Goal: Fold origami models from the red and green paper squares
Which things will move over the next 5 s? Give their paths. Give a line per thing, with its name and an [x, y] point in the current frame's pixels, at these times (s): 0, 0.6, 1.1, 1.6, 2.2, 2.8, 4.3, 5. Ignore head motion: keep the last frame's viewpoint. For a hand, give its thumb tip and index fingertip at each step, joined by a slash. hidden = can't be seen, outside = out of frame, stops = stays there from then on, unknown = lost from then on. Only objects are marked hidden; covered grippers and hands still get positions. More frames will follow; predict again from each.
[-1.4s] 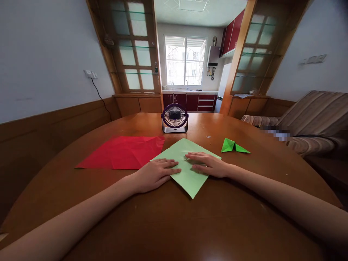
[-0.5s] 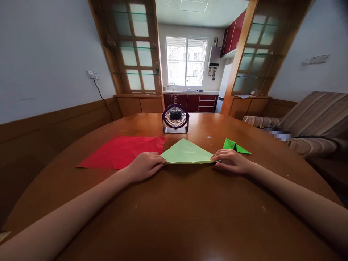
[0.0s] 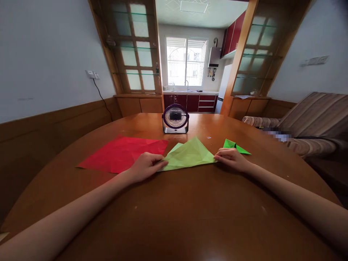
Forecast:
left hand: [168, 162]/[160, 169] [167, 158]/[163, 164] [166, 160]/[163, 157] [170, 164]/[177, 161] [190, 163]/[193, 163] [190, 160]/[190, 152] [190, 154]/[189, 147] [191, 154]/[188, 147]
right hand: [215, 158]/[217, 163] [213, 158]/[216, 163] [210, 156]/[211, 158] [210, 157]/[207, 157] [209, 159]/[207, 159] [195, 162]/[195, 162] [194, 161]/[191, 152] [203, 156]/[197, 155]

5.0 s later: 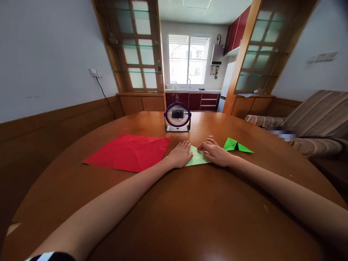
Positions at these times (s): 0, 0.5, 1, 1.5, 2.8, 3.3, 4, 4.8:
light green paper square: [194, 156] [195, 156] [195, 156] [200, 159] [180, 160] [179, 163] [179, 156] [181, 161]
left hand: [192, 152]/[190, 145] [192, 153]/[190, 144] [192, 152]/[191, 145] [203, 159]/[202, 150] [172, 149]/[173, 140] [182, 146]/[180, 148] [181, 138]/[175, 138] [156, 148]/[152, 145]
right hand: [205, 154]/[199, 153] [219, 161]/[215, 161] [230, 166]/[228, 167] [219, 164]/[213, 163] [187, 153]/[187, 148] [189, 150]/[186, 146] [191, 143]/[190, 143] [209, 157]/[202, 157]

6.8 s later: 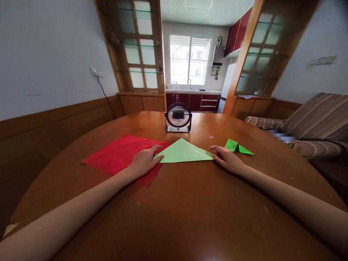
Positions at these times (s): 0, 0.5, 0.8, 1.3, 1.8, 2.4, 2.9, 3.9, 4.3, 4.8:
light green paper square: [183, 152] [186, 151] [186, 151] [185, 152] [187, 152] [185, 152] [182, 152] [176, 155] stops
left hand: [163, 155]/[162, 148] [177, 158]/[180, 152] [185, 157]/[186, 153] [185, 157]/[185, 149] [186, 149]/[185, 145] [182, 149]/[182, 138] [171, 156]/[173, 154] [167, 157]/[168, 157] [167, 157]/[167, 158] [167, 157]/[165, 160]
right hand: [213, 155]/[208, 152] [203, 160]/[200, 159] [191, 159]/[189, 161] [189, 160]/[187, 150] [189, 160]/[188, 149] [189, 160]/[188, 150] [189, 159]/[187, 150] [178, 148]/[174, 146] [178, 148]/[174, 144] [180, 146]/[176, 143]

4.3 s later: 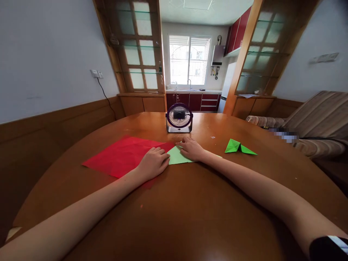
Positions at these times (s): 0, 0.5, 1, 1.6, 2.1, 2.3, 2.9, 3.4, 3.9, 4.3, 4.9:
light green paper square: [178, 156] [179, 156] [181, 155] [185, 154] [187, 155] [187, 155] [187, 155] [189, 153] [188, 148] [188, 152] [185, 159]
left hand: [169, 158]/[169, 159] [169, 158]/[167, 161] [171, 160]/[173, 157] [172, 162]/[176, 157] [172, 162]/[176, 157] [172, 161]/[176, 157] [171, 160]/[168, 156] [168, 156]/[169, 152] [168, 152]/[167, 153] [164, 159]/[170, 159] [158, 153]/[167, 153]
right hand: [180, 149]/[175, 145] [182, 146]/[177, 144] [184, 146]/[183, 140] [197, 152]/[195, 150] [215, 152]/[210, 151] [220, 154]/[214, 152] [213, 156]/[211, 158] [213, 156]/[215, 156] [214, 154]/[216, 154] [216, 158]/[211, 158] [213, 167]/[205, 166]

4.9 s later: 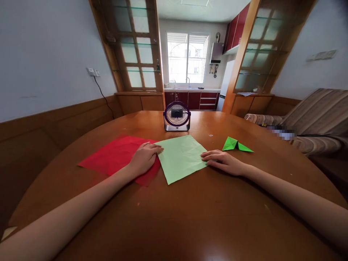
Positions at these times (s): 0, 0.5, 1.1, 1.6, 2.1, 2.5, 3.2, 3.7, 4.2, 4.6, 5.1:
light green paper square: [182, 157] [184, 154] [185, 154] [188, 152] [187, 152] [188, 152] [187, 153] [186, 152] [186, 152] [187, 150] [186, 148]
left hand: [155, 152]/[164, 151] [152, 151]/[152, 146] [171, 162]/[173, 157] [179, 171]/[180, 166] [178, 167]/[176, 168] [177, 168]/[177, 170] [177, 166]/[178, 165] [176, 166]/[177, 168] [177, 167]/[179, 168] [184, 163]/[187, 165] [190, 160]/[196, 158]
right hand: [209, 164]/[202, 163] [209, 164]/[203, 163] [208, 165]/[202, 163] [207, 168]/[201, 166] [207, 173]/[199, 165] [212, 166]/[205, 167] [209, 152]/[214, 157] [201, 150]/[201, 148] stops

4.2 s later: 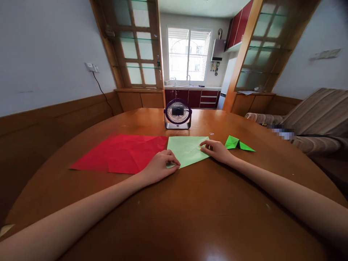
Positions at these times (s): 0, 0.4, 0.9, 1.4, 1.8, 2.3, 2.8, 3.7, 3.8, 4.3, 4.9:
left hand: [179, 166]/[180, 166] [185, 162]/[188, 163] [191, 158]/[198, 157] [191, 158]/[198, 156] [191, 158]/[198, 157] [191, 158]/[197, 156] [191, 158]/[197, 157] [191, 157]/[197, 157] [191, 158]/[197, 157] [183, 165]/[191, 162] [171, 171]/[187, 162]
right hand: [201, 149]/[200, 147] [201, 149]/[199, 149] [201, 148]/[200, 147] [201, 149]/[200, 149] [201, 149]/[199, 148] [201, 149]/[199, 148] [201, 149]/[199, 149] [199, 153]/[197, 153] stops

